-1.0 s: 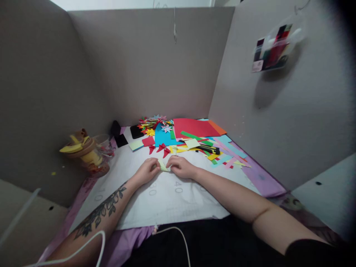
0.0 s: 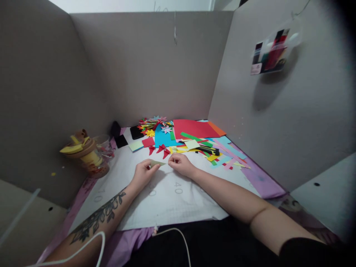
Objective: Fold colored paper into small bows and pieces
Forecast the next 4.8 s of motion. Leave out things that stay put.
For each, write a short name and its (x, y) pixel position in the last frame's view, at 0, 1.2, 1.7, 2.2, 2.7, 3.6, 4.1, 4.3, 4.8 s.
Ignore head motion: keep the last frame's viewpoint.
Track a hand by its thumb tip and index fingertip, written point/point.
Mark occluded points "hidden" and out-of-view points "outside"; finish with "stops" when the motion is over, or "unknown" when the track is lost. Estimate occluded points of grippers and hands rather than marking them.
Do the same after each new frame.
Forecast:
small pale yellow-green folded paper: (157, 163) (162, 173) (161, 169) (159, 167) (158, 168) (161, 167) (163, 168) (163, 169) (162, 166)
left hand: (158, 165)/(157, 167) (155, 173)/(160, 175) (160, 171)/(157, 172) (161, 170)/(157, 171) (163, 170)/(162, 170) (159, 167)/(158, 170) (160, 167)/(160, 169) (161, 170)/(161, 171) (162, 171)/(161, 164)
right hand: (170, 162)/(170, 165) (168, 173)/(168, 174) (166, 168)/(165, 170) (165, 170)/(164, 170) (166, 169)/(165, 168) (168, 165)/(168, 163) (169, 167)/(167, 166) (167, 170)/(165, 168) (167, 169)/(164, 163)

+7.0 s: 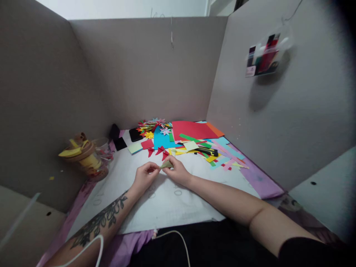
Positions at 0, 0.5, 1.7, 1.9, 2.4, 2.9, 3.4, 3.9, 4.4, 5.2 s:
right hand: (165, 169)/(165, 166) (164, 168)/(165, 164) (170, 157)/(175, 152) (172, 154)/(176, 150) (165, 166)/(168, 160) (165, 166)/(167, 165) (167, 167)/(165, 165) (167, 168)/(166, 167) (168, 162)/(167, 165) (166, 165)/(167, 166)

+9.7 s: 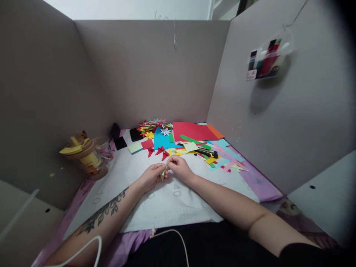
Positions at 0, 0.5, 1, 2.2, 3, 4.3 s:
left hand: (167, 165)/(168, 171) (166, 166)/(165, 172) (163, 164)/(162, 165) (167, 167)/(166, 167) stops

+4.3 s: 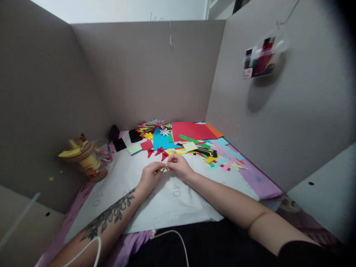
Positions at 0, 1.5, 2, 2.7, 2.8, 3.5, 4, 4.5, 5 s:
left hand: (162, 169)/(166, 167) (165, 166)/(164, 169) (163, 165)/(163, 165) (162, 165)/(163, 167) (163, 165)/(164, 166) (162, 165)/(163, 168) (162, 165)/(163, 169) (157, 161)/(157, 164) (161, 165)/(160, 162)

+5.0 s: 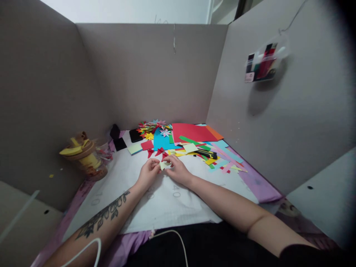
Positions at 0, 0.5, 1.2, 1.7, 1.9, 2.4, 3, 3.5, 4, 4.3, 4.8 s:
left hand: (161, 166)/(161, 163) (161, 168)/(164, 164) (162, 166)/(160, 166) (163, 167)/(160, 169) (165, 169)/(162, 168) stops
right hand: (168, 169)/(163, 162) (170, 165)/(165, 162) (165, 167)/(166, 163) (164, 166)/(166, 165) (166, 166)/(165, 166) (168, 166)/(166, 168) (167, 167)/(167, 170) (168, 168)/(166, 169) (167, 167)/(167, 169) (168, 167)/(168, 168) (167, 167)/(167, 165)

